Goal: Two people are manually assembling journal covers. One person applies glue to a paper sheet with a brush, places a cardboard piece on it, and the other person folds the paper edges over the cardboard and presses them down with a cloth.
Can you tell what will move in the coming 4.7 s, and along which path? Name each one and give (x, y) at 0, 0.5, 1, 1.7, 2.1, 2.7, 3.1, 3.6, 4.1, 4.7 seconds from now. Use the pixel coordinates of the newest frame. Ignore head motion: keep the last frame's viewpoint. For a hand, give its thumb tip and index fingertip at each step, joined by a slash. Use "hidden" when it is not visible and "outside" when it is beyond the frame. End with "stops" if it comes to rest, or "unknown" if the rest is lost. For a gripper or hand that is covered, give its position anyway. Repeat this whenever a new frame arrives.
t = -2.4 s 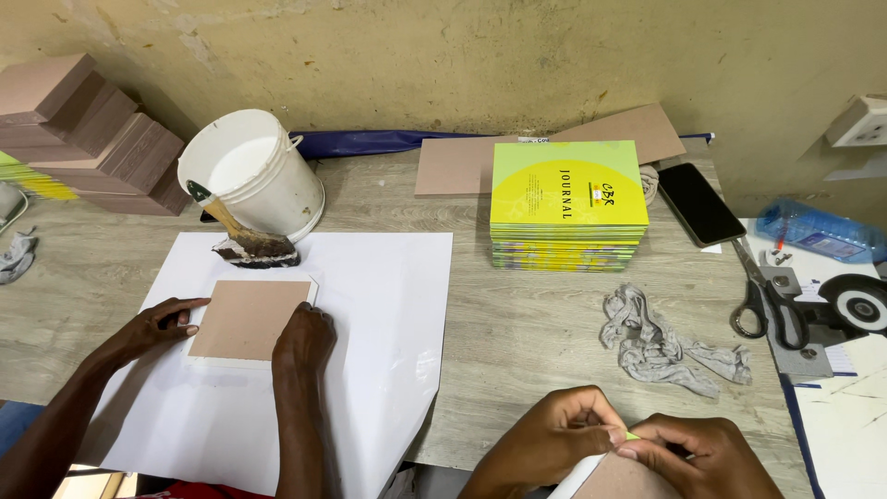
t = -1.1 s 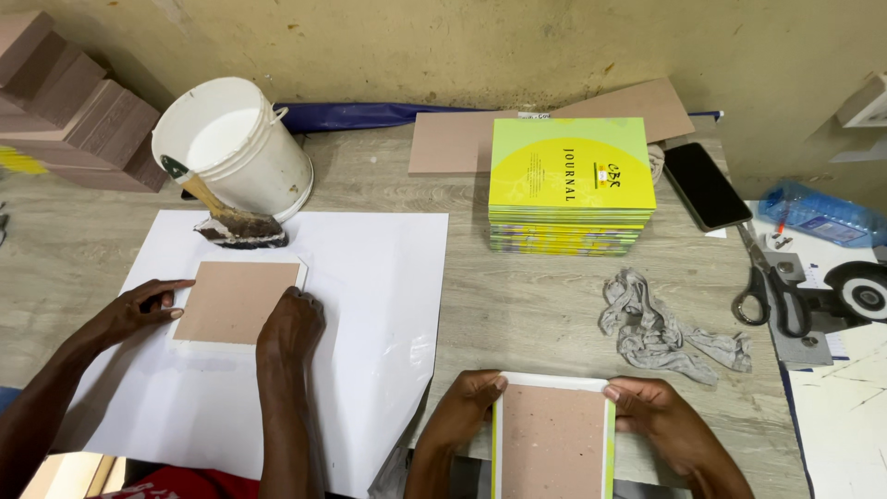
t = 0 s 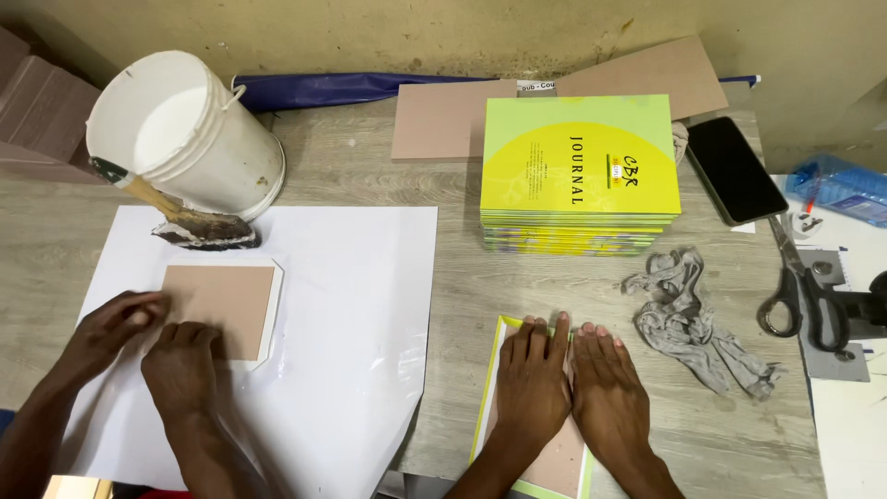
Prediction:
cardboard journal cover with green-yellow paper: (536, 409) (534, 421) (529, 419) (523, 425) (525, 427) (521, 428) (545, 417) (590, 368) (633, 357) (627, 203)
cardboard journal cover with white paper flaps: (216, 312) (216, 312) (216, 312) (216, 312) (216, 312) (216, 312) (216, 312) (216, 312) (216, 312) (399, 268)
grey cloth rag: (689, 326) (683, 302) (642, 356) (561, 306) (659, 391) outside stops
left hand: (565, 373)/(564, 324) (553, 392)/(583, 381) (543, 383)/(563, 380) (530, 385)/(552, 374) (523, 398)/(541, 391) (512, 382)/(521, 355) (502, 349)/(514, 345) (525, 366)/(550, 365) (545, 443)/(540, 471) (377, 386)/(409, 364)
right hand: (574, 376)/(579, 340) (683, 372)/(680, 345) (613, 399)/(628, 406) (549, 345)/(551, 350) (631, 418)/(636, 422) (629, 485)/(621, 450) (615, 430)/(606, 444) (675, 388)/(642, 374) (738, 353)/(721, 349) (643, 334)/(630, 344)

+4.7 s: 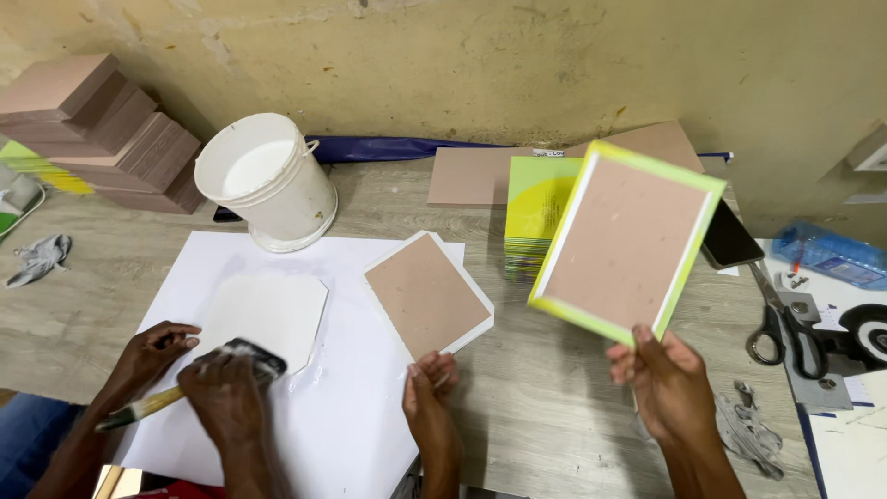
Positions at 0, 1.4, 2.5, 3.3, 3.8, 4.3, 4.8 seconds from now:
cardboard journal cover with green-yellow paper: (626, 243) (604, 198) stops
cardboard journal cover with white paper flaps: (428, 297) (435, 305) (565, 399) (554, 437) (554, 443) (553, 440) (560, 438)
grey cloth rag: (741, 432) (741, 432) (741, 432) (668, 333) (568, 293) (595, 343) (609, 335)
left hand: (413, 375)/(439, 364) (442, 369)/(430, 356) (529, 362)/(533, 343) (575, 427)/(583, 392) (573, 422)/(570, 381) (574, 427)/(571, 393) (562, 404)/(553, 384)
right hand: (639, 341)/(629, 351) (585, 387)/(565, 388) (615, 384)/(616, 364) (632, 391)/(627, 371) (591, 386)/(572, 384) (594, 388)/(595, 390) (596, 383)/(589, 391)

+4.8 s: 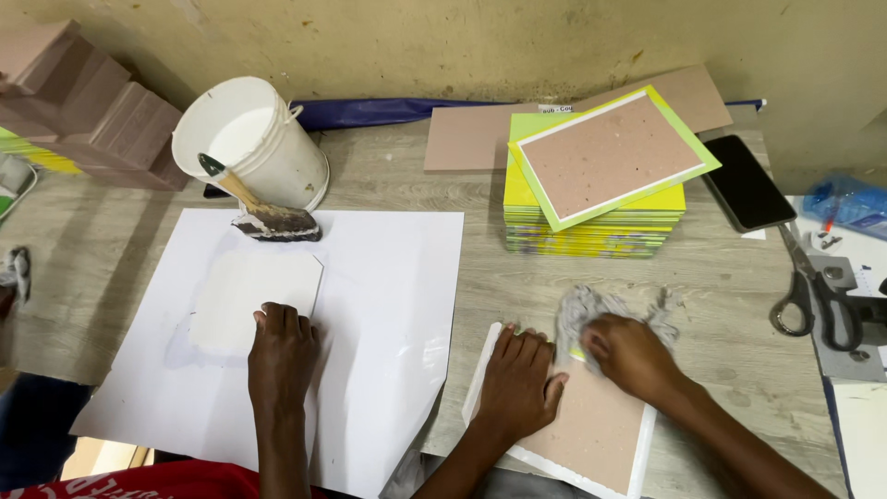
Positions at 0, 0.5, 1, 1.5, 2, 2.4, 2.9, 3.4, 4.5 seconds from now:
cardboard journal cover with white paper flaps: (561, 412) (556, 403) (557, 404) (550, 412) (558, 407) (559, 422) (577, 368) (588, 440) (560, 415)
grey cloth rag: (607, 316) (553, 299) (619, 320) (565, 313) (742, 351) stops
left hand: (561, 382)/(552, 360) (519, 374)/(531, 351) (515, 386)/(527, 366) (506, 385)/(520, 364) (512, 383)/(524, 373) (513, 377)/(520, 360) (519, 379)/(500, 347) (552, 399)/(581, 387) (585, 401)/(606, 382)
right hand: (599, 357)/(592, 366) (555, 347)/(556, 355) (605, 370)/(607, 379) (544, 356)/(545, 356) (619, 360)/(625, 355) (537, 336)/(553, 360) (640, 318)/(637, 342) (615, 396)/(616, 355) (685, 384)/(700, 351)

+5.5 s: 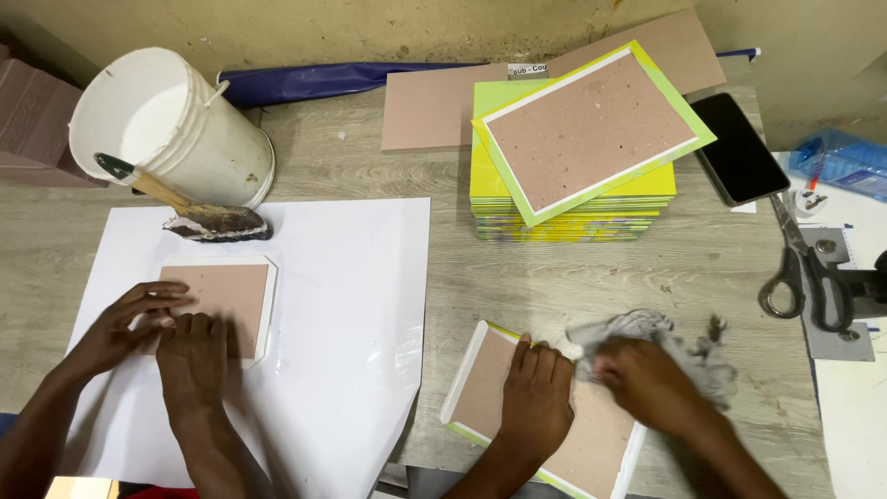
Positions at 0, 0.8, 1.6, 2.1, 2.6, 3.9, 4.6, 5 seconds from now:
cardboard journal cover with white paper flaps: (545, 413) (553, 425) (545, 426) (540, 421) (541, 419) outside outside outside
grey cloth rag: (658, 347) (725, 360) (492, 298) (496, 293) (666, 356) (727, 402) stops
left hand: (554, 392)/(564, 378) (566, 405)/(535, 352) (504, 389)/(517, 370) (497, 397)/(508, 386) (489, 392)/(506, 389) (517, 427)/(523, 444) (543, 471)/(551, 458) (552, 457)/(536, 475)
right hand: (612, 382)/(612, 394) (748, 441)/(770, 395) (533, 360)/(500, 349) (517, 350)/(505, 352) (686, 429)/(662, 403) (538, 429)/(535, 439) (559, 456)/(549, 457) (558, 461)/(573, 480)

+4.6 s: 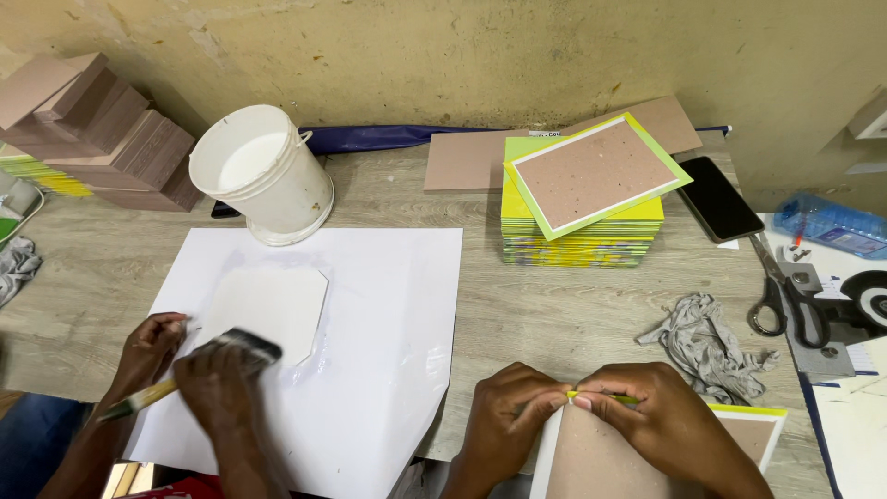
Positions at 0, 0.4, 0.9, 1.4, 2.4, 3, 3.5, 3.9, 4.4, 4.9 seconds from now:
cardboard journal cover with white paper flaps: (644, 464) (640, 468) (596, 404) (590, 445) (562, 445) (552, 412) (560, 390) (561, 391) (566, 394) (527, 399)
left hand: (566, 402)/(572, 398) (573, 400)/(560, 417) (509, 423)/(530, 409) (572, 437)/(594, 420) (552, 373)/(542, 396) (506, 327)/(498, 356) (533, 338)/(528, 323) (544, 335)/(533, 307) (571, 340)/(561, 308) (561, 373)/(579, 348)
right hand: (578, 405)/(570, 413) (577, 408)/(590, 429) (656, 351)/(648, 365) (606, 421)/(589, 398) (599, 404)/(591, 353) (641, 369)/(625, 394) (605, 326)/(595, 330) (589, 345)/(596, 320) (578, 347)/(590, 317) (606, 411)/(607, 386)

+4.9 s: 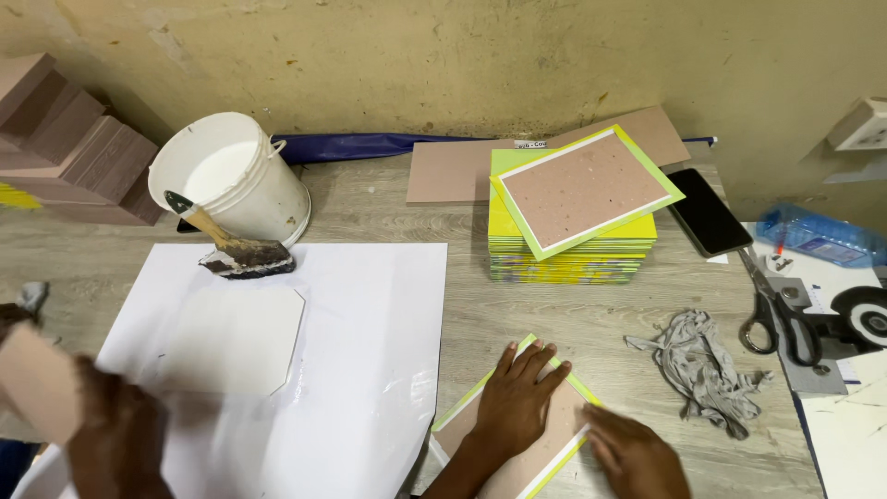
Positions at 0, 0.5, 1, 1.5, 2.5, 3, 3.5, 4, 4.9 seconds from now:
cardboard journal cover with white paper flaps: (517, 426) (518, 442) (514, 431) (516, 434) (567, 439) (591, 447) (586, 449) (554, 429) outside
grey cloth rag: (701, 367) (528, 328) (516, 303) (617, 403) (739, 409) stops
left hand: (552, 399)/(570, 372) (530, 409)/(555, 397) (524, 402)/(549, 392) (525, 401)/(542, 382) (540, 374)/(527, 404) (535, 399)/(549, 420) (513, 408)/(528, 434) (431, 392)/(470, 404) (588, 490)/(599, 473)
right hand: (598, 436)/(599, 410) (556, 373)/(551, 367) (541, 354)/(538, 363) (631, 464)/(633, 466) (647, 378)/(637, 377) (669, 358)/(680, 417) (637, 356)/(667, 412) (629, 393)/(603, 419) (620, 471)/(596, 458)

